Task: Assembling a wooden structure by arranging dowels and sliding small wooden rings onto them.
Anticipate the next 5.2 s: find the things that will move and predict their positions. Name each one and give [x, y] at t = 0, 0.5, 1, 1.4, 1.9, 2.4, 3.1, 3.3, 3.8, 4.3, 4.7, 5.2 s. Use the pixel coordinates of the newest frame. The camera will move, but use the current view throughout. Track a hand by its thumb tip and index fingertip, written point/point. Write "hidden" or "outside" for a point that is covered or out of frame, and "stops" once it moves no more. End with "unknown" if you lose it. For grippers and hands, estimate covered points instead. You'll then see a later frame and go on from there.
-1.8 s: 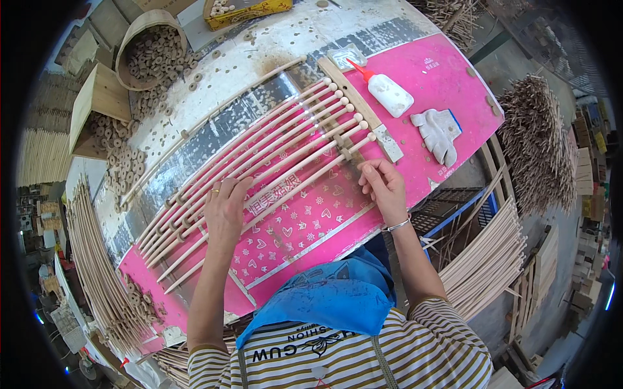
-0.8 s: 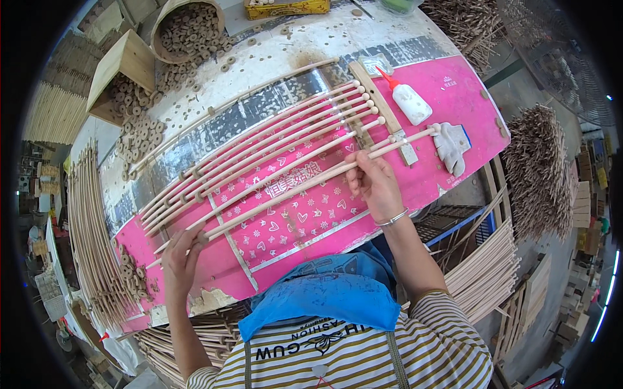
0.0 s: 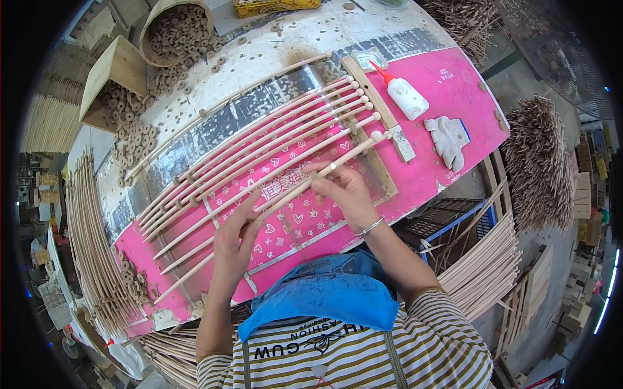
ball-tipped wooden dowel with ring: [274, 207] [271, 210] [275, 208] [277, 195] [271, 183] stops
left hand: [259, 223]/[257, 194] [260, 223]/[264, 208] [266, 219]/[270, 204] [275, 204]/[281, 189] [279, 184]/[288, 169] [280, 184]/[288, 168] [279, 183]/[288, 166] [279, 184]/[289, 167] [279, 184]/[287, 166] [282, 203]/[284, 182] stops
right hand: [312, 184]/[304, 171] [335, 174]/[332, 161] [350, 173]/[345, 168] [361, 160]/[360, 161] [381, 160]/[378, 154] [378, 162]/[376, 158] [376, 153]/[377, 141] [363, 144]/[360, 131] [361, 140]/[358, 133] [396, 136]/[395, 128] [365, 160]/[365, 143] [367, 156]/[366, 142]

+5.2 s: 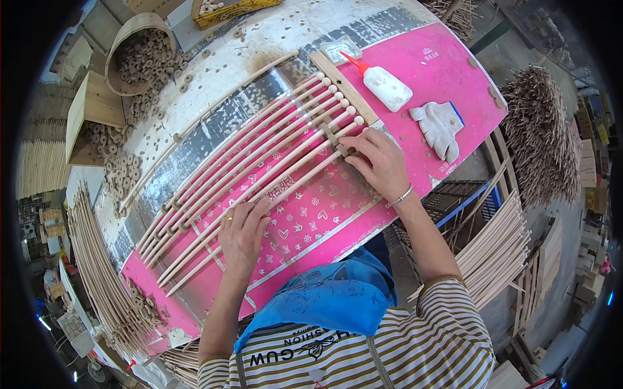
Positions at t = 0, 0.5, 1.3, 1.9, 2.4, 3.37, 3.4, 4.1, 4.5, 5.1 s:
ball-tipped wooden dowel with ring: [238, 175] [233, 174] [268, 204] [272, 217] [264, 224] [278, 220] [279, 220] [280, 215] [276, 220] [276, 220]
left hand: [263, 219]/[264, 199] [219, 196]/[216, 186] [195, 271]/[185, 251] [254, 239]/[239, 207] [246, 249]/[245, 234] [277, 231]/[277, 219] [278, 230]/[278, 218] [276, 224]/[279, 210] [221, 204]/[216, 187] [199, 209]/[200, 197]
right hand: [349, 158]/[345, 143] [351, 175]/[349, 163] [307, 162]/[295, 179] [255, 240]/[246, 225] [314, 180]/[309, 168] [352, 173]/[359, 171] [352, 172]/[360, 170] [357, 167]/[363, 164] [365, 172]/[369, 167] [321, 176]/[319, 165]

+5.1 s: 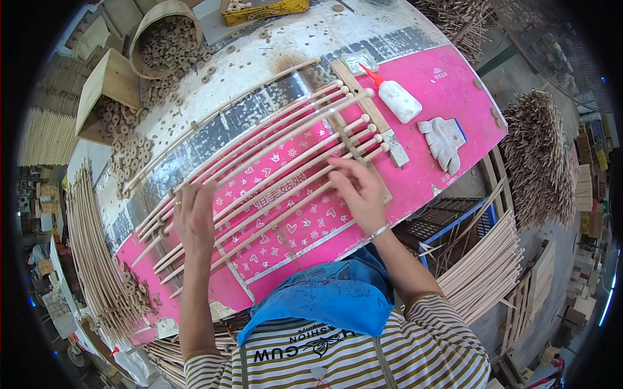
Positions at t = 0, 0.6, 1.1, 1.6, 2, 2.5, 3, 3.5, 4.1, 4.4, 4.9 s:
ball-tipped wooden dowel with ring: [243, 163] [272, 186] [257, 194] [260, 206] [250, 212] [250, 214] [250, 215] [253, 214] [249, 177] stops
left hand: [210, 197]/[213, 184] [193, 249]/[191, 235] [211, 243]/[205, 216] [237, 226]/[227, 191] [230, 234]/[219, 202] [228, 240]/[229, 221] [231, 237]/[233, 222] [234, 233]/[237, 218] [254, 172]/[257, 163] [255, 171]/[258, 162] [231, 173]/[238, 157]
right hand: [333, 176]/[332, 165] [314, 150]/[302, 162] [279, 167]/[269, 176] [258, 207]/[250, 194] [259, 204]/[253, 193] [296, 167]/[293, 167] [310, 173]/[306, 159] [318, 167]/[313, 162] [376, 148]/[369, 147] [374, 150]/[367, 148] [364, 159]/[356, 156]

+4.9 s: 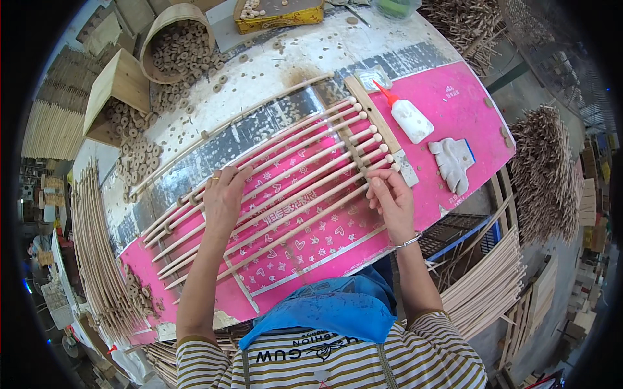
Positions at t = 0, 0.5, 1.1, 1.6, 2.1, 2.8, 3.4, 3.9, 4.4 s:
ball-tipped wooden dowel with ring: [247, 173] [262, 209] [289, 193] [264, 217] [263, 223] [258, 227] [256, 212] [255, 182] [256, 182]
left hand: [240, 185]/[249, 169] [237, 236]/[242, 211] [182, 271]/[172, 246] [260, 232]/[252, 191] [239, 247]/[237, 218] [236, 248]/[240, 230] [237, 229]/[242, 214] [253, 182]/[258, 170] [255, 181]/[259, 167]
right hand: [374, 179]/[367, 175] [297, 186]/[282, 190] [351, 158]/[332, 167] [281, 200]/[267, 204] [307, 188]/[301, 181] [329, 176]/[323, 173] [348, 164]/[346, 164] [367, 165]/[360, 163] [369, 163]/[363, 160]

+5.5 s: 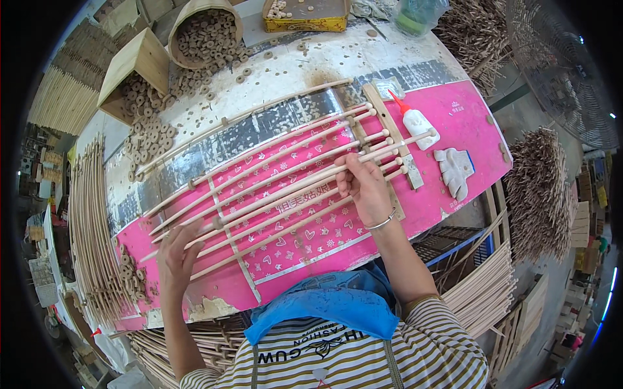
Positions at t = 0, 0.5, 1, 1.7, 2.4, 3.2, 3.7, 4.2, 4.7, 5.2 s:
ball-tipped wooden dowel with ring: [284, 199] [276, 205] [261, 217] [262, 215] [264, 170] [261, 164] stops
ball-tipped wooden dowel with ring: [252, 151] [252, 151] [252, 151] [252, 151] [252, 151] [252, 152] [269, 198] [260, 204] [269, 205] [259, 212]
left hand: [203, 247]/[198, 223] [272, 219]/[268, 205] [251, 233]/[253, 214] [251, 228]/[254, 213] [278, 168]/[281, 159] [245, 158]/[251, 147] [246, 213]/[251, 188] [237, 230]/[238, 204] [253, 223]/[251, 185] [245, 228]/[249, 208]
right hand: [352, 155]/[335, 163] [292, 192]/[279, 199] [326, 178]/[317, 167] [344, 175]/[338, 170] [375, 163]/[369, 162] [369, 172]/[363, 170] [326, 156]/[309, 165] [293, 181]/[279, 190] [289, 196]/[283, 186] [329, 168]/[324, 163]

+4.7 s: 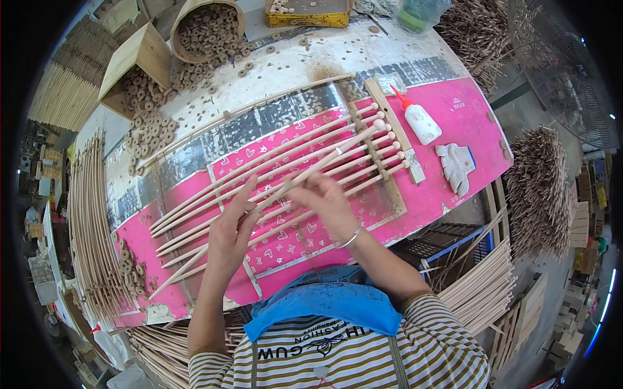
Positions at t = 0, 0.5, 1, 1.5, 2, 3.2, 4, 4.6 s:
ball-tipped wooden dowel with ring: [270, 199] [260, 205] [259, 198] [258, 139] [263, 138] [255, 147] stops
ball-tipped wooden dowel with ring: [243, 109] [243, 109] [243, 109] [243, 109] [243, 109] [244, 148] [270, 214] [262, 218]
left hand: [255, 217]/[252, 178] [246, 222]/[250, 202] [247, 210]/[253, 192] [265, 140]/[272, 128] [277, 136]/[283, 126] [224, 171]/[232, 151] [267, 222]/[270, 192] [261, 224]/[267, 208]
right hand: [291, 190]/[285, 179] [331, 161]/[325, 157] [342, 155]/[338, 158] [365, 153]/[357, 152] [374, 153]/[366, 152] [338, 141]/[329, 132] [290, 205]/[283, 189] [329, 179]/[323, 172]

